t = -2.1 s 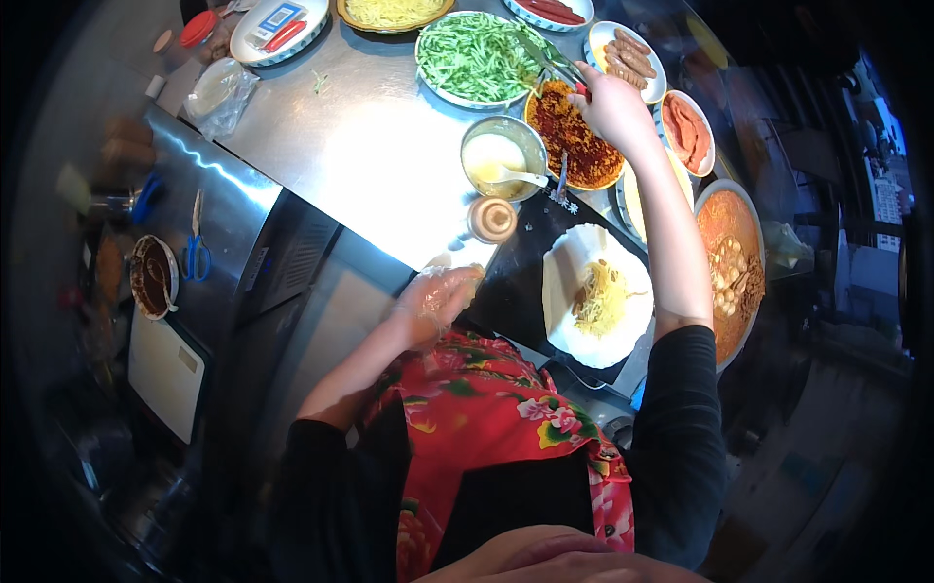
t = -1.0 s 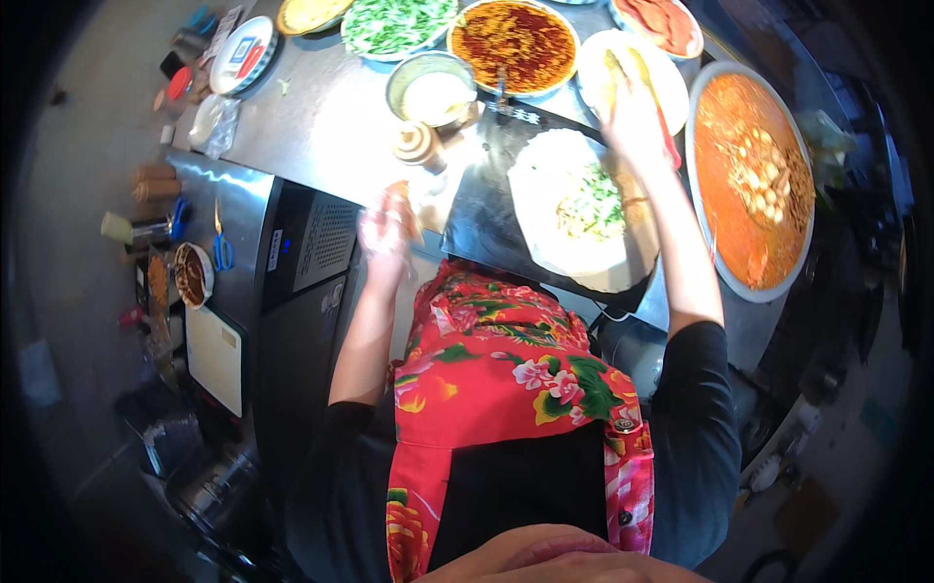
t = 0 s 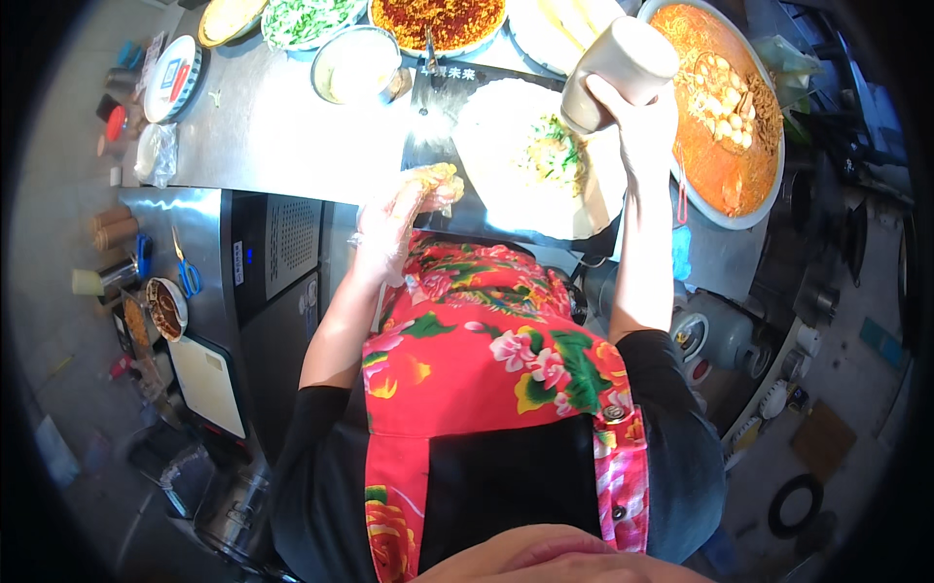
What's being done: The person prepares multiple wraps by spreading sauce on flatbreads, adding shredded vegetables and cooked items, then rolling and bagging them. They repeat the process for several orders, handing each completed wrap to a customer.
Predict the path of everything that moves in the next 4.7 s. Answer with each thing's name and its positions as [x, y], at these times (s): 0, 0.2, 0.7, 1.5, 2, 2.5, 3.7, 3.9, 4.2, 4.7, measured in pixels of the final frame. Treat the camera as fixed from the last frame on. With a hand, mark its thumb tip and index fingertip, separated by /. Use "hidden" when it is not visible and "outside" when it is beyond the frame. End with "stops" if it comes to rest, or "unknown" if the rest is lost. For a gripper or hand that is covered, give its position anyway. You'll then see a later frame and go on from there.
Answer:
red-handled metal tongs: [587, 26] [587, 26] [587, 26] [587, 26] [587, 26] [605, 38] [606, 135] [583, 159] [621, 148] [596, 137]
squeeze bottle of brown sauce: [613, 79] [614, 57] [414, 152] [368, 138] stops
white spoon: hidden hidden hidden [385, 83] [565, 148] [371, 88] stops
left hand: [419, 181]/[439, 171] [433, 190]/[455, 178] [346, 162]/[357, 142] [323, 161]/[340, 147] [302, 179]/[317, 167] [289, 222]/[300, 205] [396, 211]/[405, 203] [402, 201]/[412, 189] [395, 206]/[404, 196] [425, 203]/[434, 191]
right hand: [581, 80]/[622, 51] [582, 56]/[627, 35] [434, 121]/[422, 117] [394, 71]/[399, 67] [583, 143]/[583, 130] [595, 55]/[610, 40] [614, 156]/[614, 119] [602, 186]/[595, 157] [638, 184]/[623, 153] [608, 159]/[612, 124]

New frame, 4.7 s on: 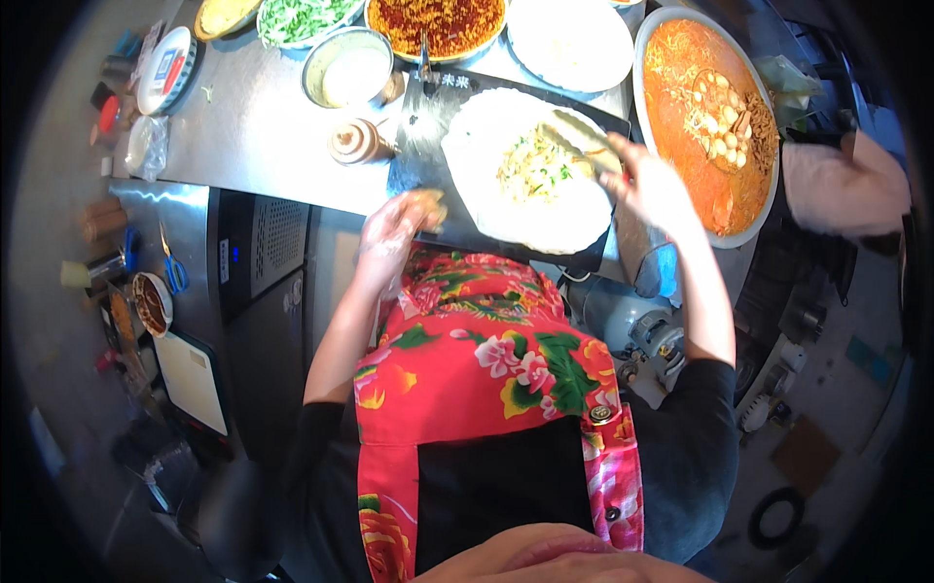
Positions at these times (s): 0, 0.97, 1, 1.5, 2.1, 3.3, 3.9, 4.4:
red-handled metal tongs: [598, 150] [584, 167] [585, 167] [547, 190] [602, 219] [607, 64] stops
thin flatbread wrap with vegetable filling: [528, 169] [528, 169] [528, 169] [528, 169] [545, 162] [548, 150] [554, 147] [560, 150]
bunch of shredded cucumber: [537, 166] [544, 163] [542, 162] [529, 168] [520, 167] [538, 132] [544, 132] [556, 142]
pile of yellow shredded filling: [531, 169] [536, 161] [535, 161] [528, 168] [520, 167] [538, 132] [544, 132] [556, 142]
left hand: [424, 208]/[433, 196] [486, 159]/[488, 145] [478, 136]/[480, 120] [508, 141]/[516, 121] [486, 188]/[484, 166] [530, 150]/[530, 138] [534, 148]/[525, 149] [537, 192]/[551, 165]
right hand: [608, 172]/[613, 138] [575, 198]/[582, 164] [578, 193]/[588, 158] [560, 227]/[582, 193] [615, 241]/[607, 201] [558, 159]/[561, 152] [559, 163]/[561, 158] [579, 179]/[583, 167]

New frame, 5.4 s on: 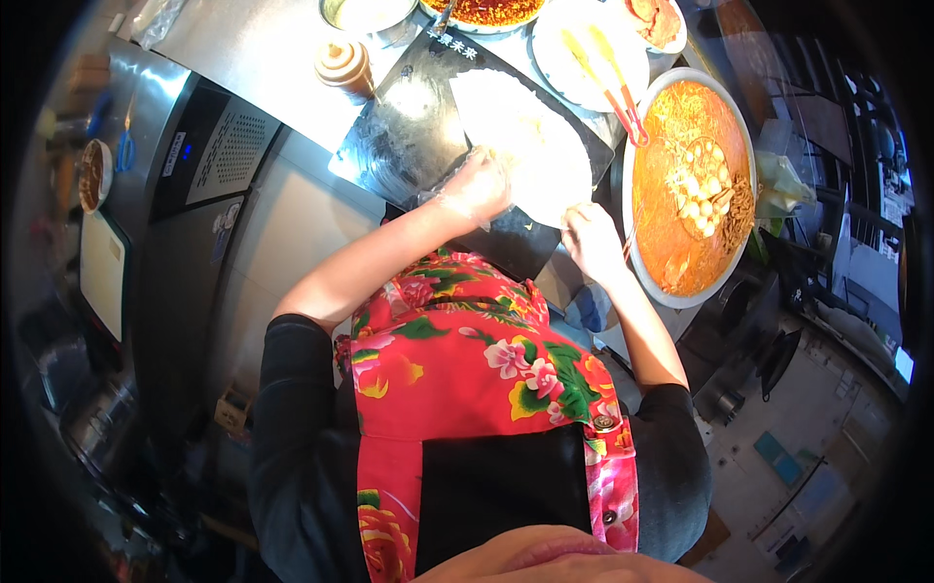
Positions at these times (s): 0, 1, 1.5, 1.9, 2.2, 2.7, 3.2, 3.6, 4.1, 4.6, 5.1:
thin flatbread wrap with vegetable filling: [525, 146] [503, 133] [483, 122] [475, 117] [479, 110] [483, 166] [497, 147] [499, 135] stops
clear plastic bag: hidden hidden hidden hidden hidden hidden hidden hidden hidden [486, 301] [500, 316]
left hand: [492, 186]/[502, 172] [511, 197]/[523, 169] [473, 150]/[464, 116] [480, 143]/[455, 90] [487, 125]/[472, 74] [486, 189]/[490, 127] [477, 188]/[497, 143] [508, 297]/[521, 297] [425, 173]/[429, 178] [442, 271]/[439, 269] [506, 296]/[484, 292]
right hand: [562, 229]/[564, 217] [540, 162]/[507, 127] [493, 158]/[475, 109] [484, 138]/[471, 81] [496, 129]/[484, 78] [489, 189]/[494, 145] [506, 172]/[529, 151] [492, 304]/[508, 297] [547, 291]/[544, 295] [445, 305]/[438, 301] [536, 316]/[545, 276]

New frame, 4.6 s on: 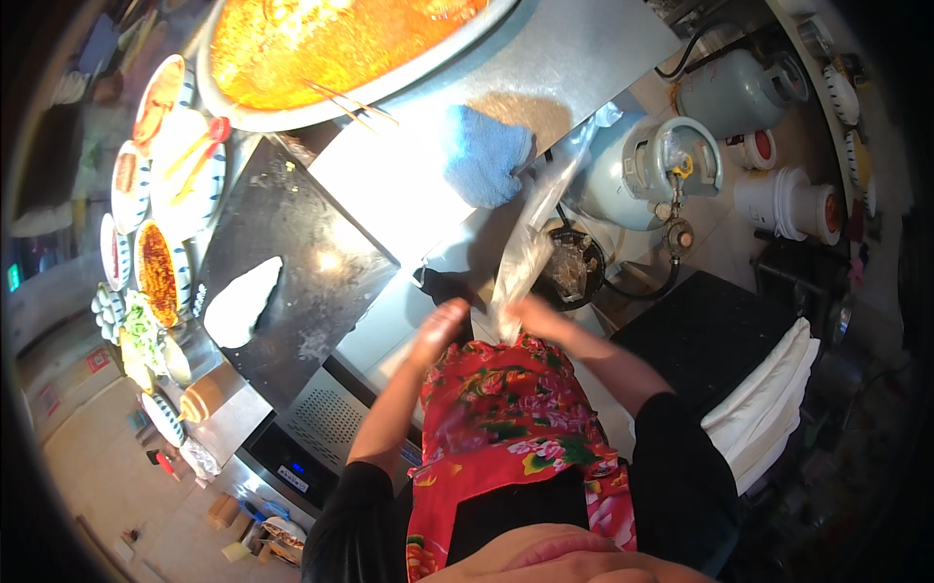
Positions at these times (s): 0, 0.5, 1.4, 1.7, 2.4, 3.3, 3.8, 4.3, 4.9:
thin flatbread wrap with vegetable filling: [242, 303] [242, 303] [242, 303] [242, 303] [242, 303] [248, 313] [251, 425] [266, 357] [198, 438]
clear plastic bag: [525, 255] [372, 447] [228, 468] [234, 501] [197, 439] [209, 367] [193, 468] [176, 435] [164, 488]
left hand: [456, 310]/[461, 304] [385, 367]/[391, 372] [266, 398]/[270, 400] [256, 386]/[215, 366] [207, 409]/[196, 390] [248, 328]/[216, 300] [272, 444]/[262, 331] [252, 329]/[253, 290] [239, 395]/[221, 349]
right hand: [505, 310]/[500, 314] [426, 338]/[384, 294] [281, 365]/[281, 354] [265, 407]/[263, 396] [330, 284]/[324, 265] [284, 300]/[252, 282] [213, 362]/[229, 340] [289, 452]/[243, 448] [197, 432]/[187, 381]

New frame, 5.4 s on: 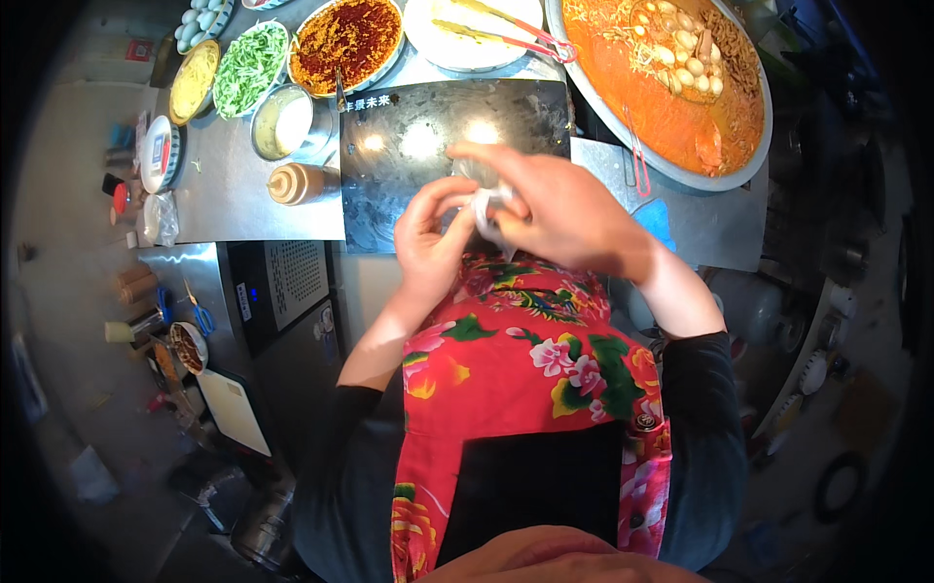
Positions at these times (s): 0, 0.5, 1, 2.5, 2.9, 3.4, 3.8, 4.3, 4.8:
thin flatbread wrap with vegetable filling: [493, 211] [479, 165] outside hidden hidden hidden hidden hidden hidden
clear plastic bag: [493, 211] [484, 154] outside hidden hidden hidden hidden hidden hidden
left hand: [475, 209]/[467, 178] [371, 160]/[394, 131] unknown
right hand: [501, 214]/[468, 142] [492, 119]/[464, 86] [474, 152]/[462, 107] [501, 302]/[495, 290] [487, 375]/[491, 355] [467, 321]/[465, 314] [467, 305]/[464, 298] [474, 296]/[485, 286] [498, 340]/[501, 340]

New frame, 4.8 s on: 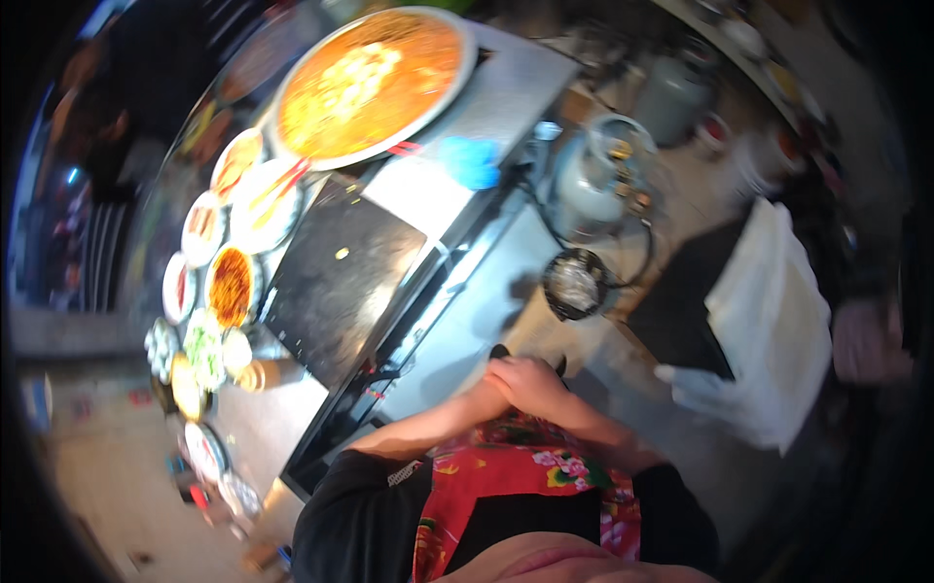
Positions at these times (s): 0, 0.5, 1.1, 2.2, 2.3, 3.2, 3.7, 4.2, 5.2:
red-handled metal tongs: [280, 189] [280, 189] [280, 189] [280, 189] [280, 189] [280, 189] [267, 182] [375, 54] [364, 254]
thin round flatbread: hidden [822, 329] [805, 321] [851, 237] [846, 251] [309, 275] [323, 282] [331, 290] [331, 290]
left hand: [512, 392]/[526, 382] [664, 216]/[687, 207] [784, 329]/[782, 321] [855, 249]/[854, 235] [840, 256]/[845, 237] [301, 321]/[309, 324] [326, 335]/[328, 327] [348, 330]/[345, 315] [336, 278]/[319, 276]
right hand: [488, 378]/[494, 375] [621, 352]/[621, 336] [774, 356]/[775, 359] [870, 265]/[868, 251] [861, 273]/[858, 257] [377, 226]/[369, 221] [265, 184]/[256, 177] [369, 54]/[362, 46] [369, 247]/[339, 231]

